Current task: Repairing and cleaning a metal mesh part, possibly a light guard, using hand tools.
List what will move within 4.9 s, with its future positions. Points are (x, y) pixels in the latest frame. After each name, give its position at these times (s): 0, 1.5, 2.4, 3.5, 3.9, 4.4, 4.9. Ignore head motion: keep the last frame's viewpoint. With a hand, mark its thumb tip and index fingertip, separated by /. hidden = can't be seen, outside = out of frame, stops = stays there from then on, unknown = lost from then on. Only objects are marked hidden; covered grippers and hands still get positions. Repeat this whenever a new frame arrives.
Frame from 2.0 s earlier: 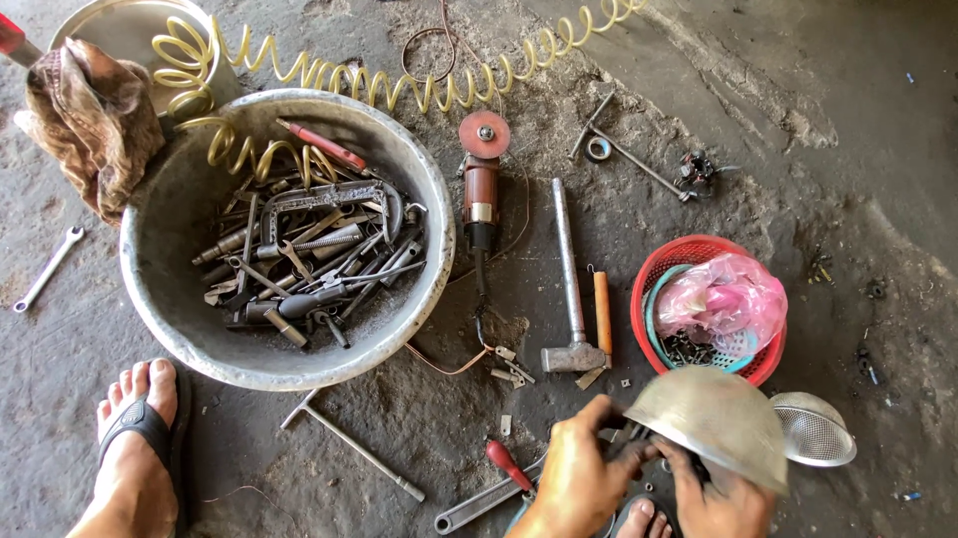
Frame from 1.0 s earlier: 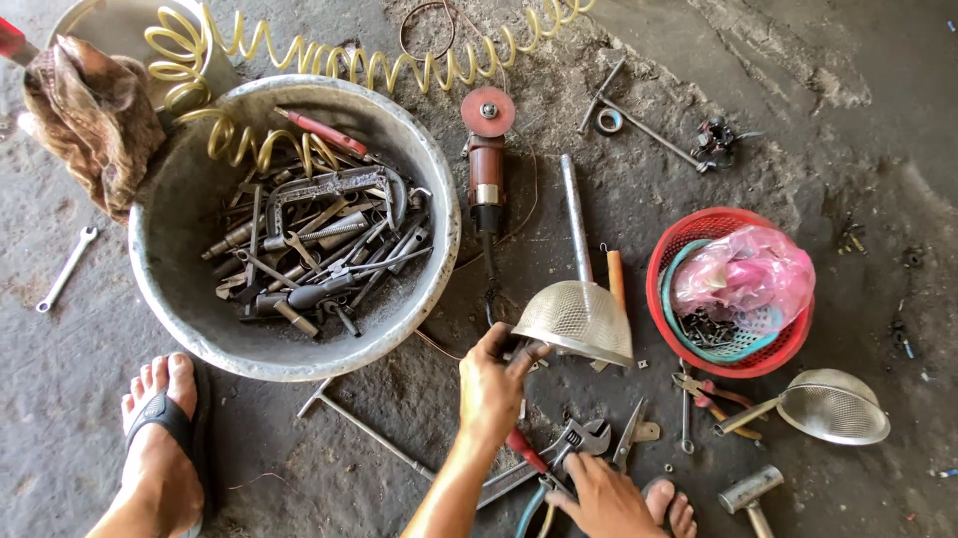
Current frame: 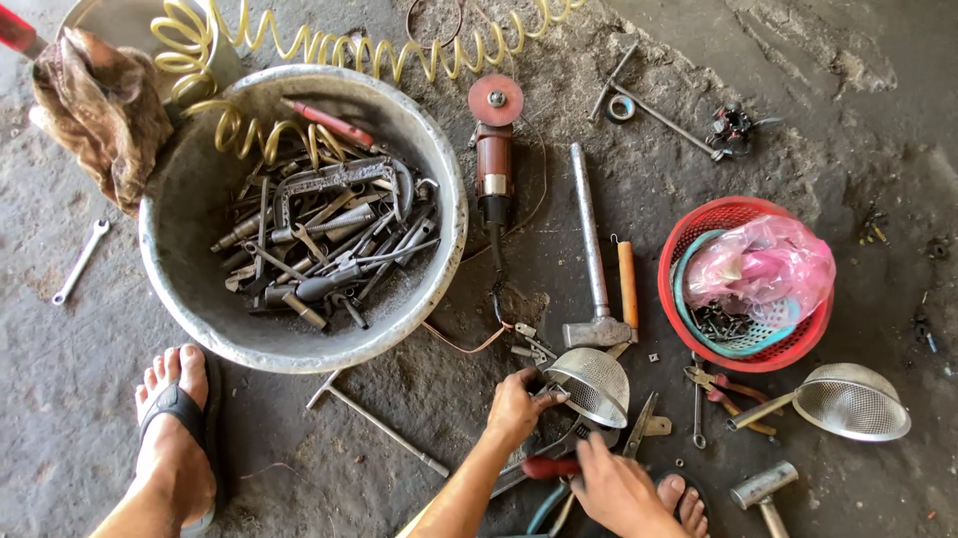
red-handled screwdriver: (566, 468) (637, 439) (647, 441) (662, 469) (662, 467) (663, 464) (656, 445)
left hand: (564, 400)/(535, 373) (567, 396)/(536, 373) (567, 397)/(541, 374) (574, 397)/(550, 381) (576, 399)/(552, 383) stops
right hand: (577, 486)/(583, 450) (646, 454)/(655, 437) (663, 477)/(666, 445) (682, 497)/(685, 473) (681, 494)/(685, 472) (684, 490)/(686, 467) (675, 463)/(674, 450)

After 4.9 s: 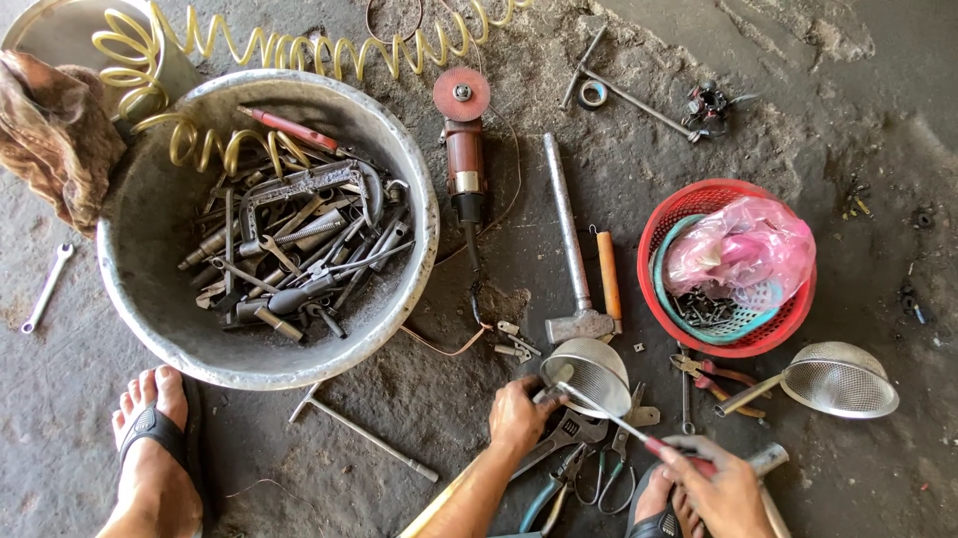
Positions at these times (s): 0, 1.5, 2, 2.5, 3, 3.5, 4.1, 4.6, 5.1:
metal mesh strainer with wooden handle: (588, 377) (603, 377) (607, 378) (608, 379) (613, 379) (616, 380) (610, 376) stops
red-handled screwdriver: (648, 441) (527, 513) stops
left hand: (565, 402)/(545, 384) (543, 399)/(545, 390) (553, 395)/(555, 385) (551, 395)/(558, 381) (560, 405)/(564, 386) (569, 399)/(569, 389) (568, 399)/(570, 386) (570, 400)/(570, 381) (562, 391)/(568, 381)
right hand: (669, 457)/(668, 443) (576, 400)/(581, 390) (580, 397)/(583, 389) (584, 389)/(586, 384) (587, 401)/(589, 396) (600, 403)/(604, 390) (601, 400)/(602, 387) (598, 398)/(596, 388) (593, 395)/(584, 390)

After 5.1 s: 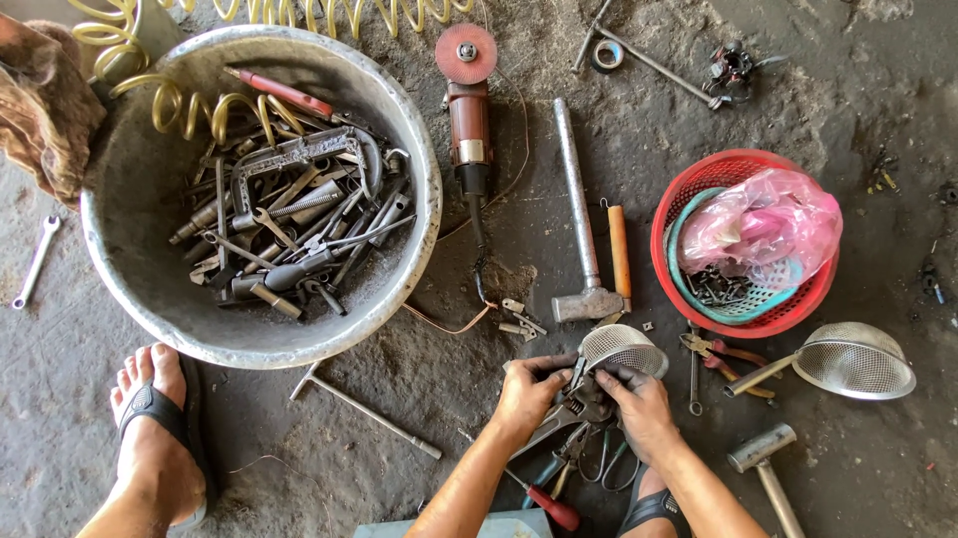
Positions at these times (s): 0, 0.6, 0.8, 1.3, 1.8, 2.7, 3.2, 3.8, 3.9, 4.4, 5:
metal mesh strainer with wooden handle: (621, 354) (621, 354) (620, 356) (618, 354) (616, 353) (613, 351) (613, 352) (612, 354) (613, 352) (611, 352) (599, 351)
left hand: (569, 374)/(576, 362) (568, 371)/(575, 356) (569, 368)/(572, 354) (564, 360)/(568, 352) (566, 359)/(568, 351) (562, 356)/(564, 348) (560, 355)/(564, 349) (560, 355)/(564, 348) (560, 355)/(564, 348) (558, 356)/(565, 348) (551, 364)/(549, 333)
right hand: (601, 376)/(592, 370) (596, 375)/(597, 370) (592, 374)/(591, 371) (588, 374)/(591, 368) (590, 362)/(581, 376) (586, 361)/(586, 359) (579, 361)/(578, 362) (582, 361)/(571, 368) (586, 358)/(572, 374) (588, 360)/(592, 355) (557, 369)/(572, 344)

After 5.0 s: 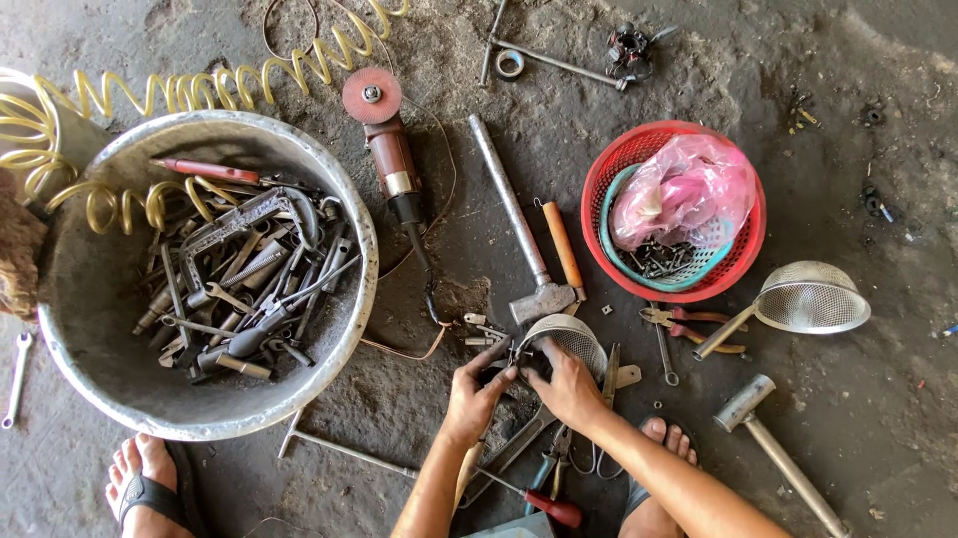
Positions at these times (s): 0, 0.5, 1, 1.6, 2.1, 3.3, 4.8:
metal mesh strainer with wooden handle: (563, 347) (562, 344) (562, 349) (564, 348) (556, 347) (556, 353) (614, 321)
left hand: (515, 370)/(509, 340) (512, 368)/(514, 357) (506, 370)/(513, 365) (503, 372)/(517, 367) (505, 386)/(514, 378) (516, 385)/(510, 379) (576, 386)/(562, 362)
right hand: (528, 373)/(539, 345) (521, 371)/(525, 367) (522, 375)/(519, 376) (523, 377)/(521, 380) (524, 384)/(528, 391) (581, 395)/(619, 412) (631, 355)/(643, 337)

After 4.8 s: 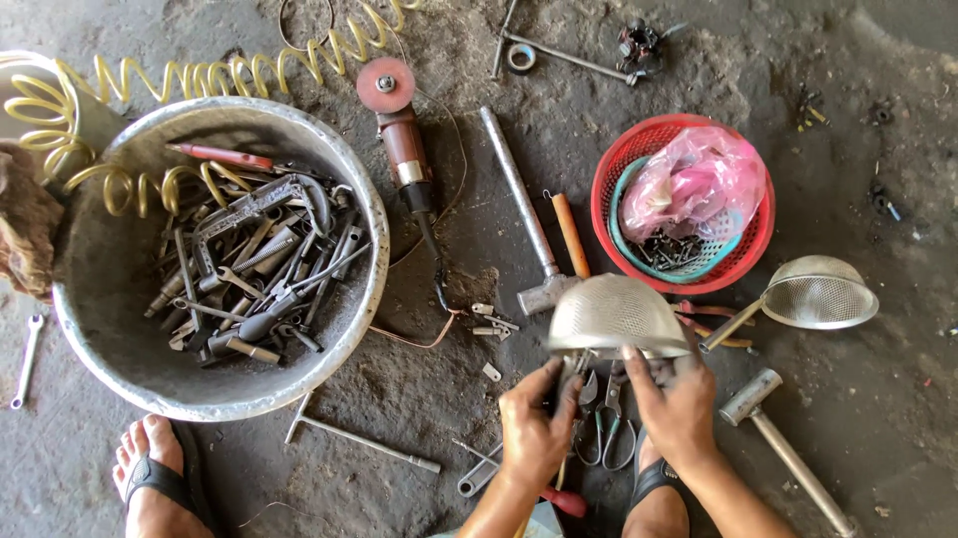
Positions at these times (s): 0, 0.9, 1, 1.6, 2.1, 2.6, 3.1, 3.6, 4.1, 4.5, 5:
metal mesh strainer with wooden handle: (615, 318) (698, 372) (695, 368) (650, 361) (634, 359) (625, 351) (605, 340) (619, 338) (633, 312) (574, 313) (586, 341)
left hand: (576, 382)/(562, 358) (622, 419)/(604, 404) (622, 419)/(602, 406) (592, 383)/(582, 394) (585, 378)/(583, 384) (581, 382)/(583, 385) (575, 389)/(582, 386) (599, 402)/(581, 372) (577, 392)/(571, 376) (525, 366)/(536, 370) (523, 365)/(530, 372)
right hand: (631, 353)/(643, 335) (655, 382)/(651, 365) (653, 383)/(650, 366) (635, 390)/(634, 369) (616, 388)/(617, 370) (612, 388)/(620, 368) (605, 380)/(611, 360) (611, 373)/(617, 354) (611, 350)/(606, 333) (567, 351)/(558, 345) (553, 387)/(554, 383)

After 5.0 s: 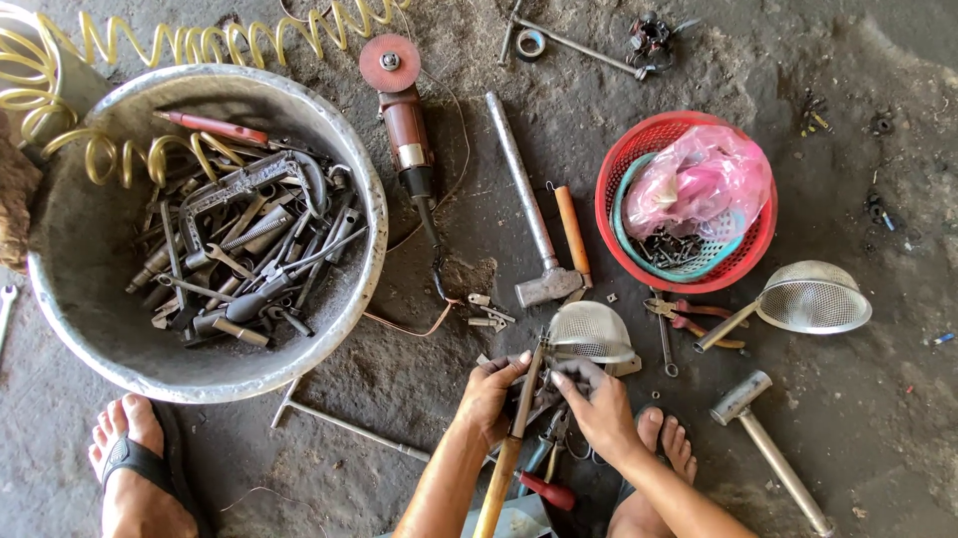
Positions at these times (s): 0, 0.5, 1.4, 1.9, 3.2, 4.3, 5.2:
metal mesh strainer with wooden handle: (590, 333) (588, 333) (581, 332) (571, 334) (560, 337) stops
red-handled screwdriver: (522, 477) (522, 477) (542, 466) (610, 431) (594, 406) (585, 424) (565, 458)
left hand: (526, 355)/(532, 363) (528, 358)/(529, 365) (516, 354)/(520, 358) (502, 347)/(509, 354) (495, 347)/(500, 355) (494, 349)/(500, 355) (503, 356)/(495, 341)
right hand: (555, 379)/(556, 375) (544, 365)/(542, 370) (553, 490)/(545, 451) (626, 449)/(617, 424) (604, 412)/(593, 399) (579, 431)/(580, 409) (539, 361)/(540, 341)

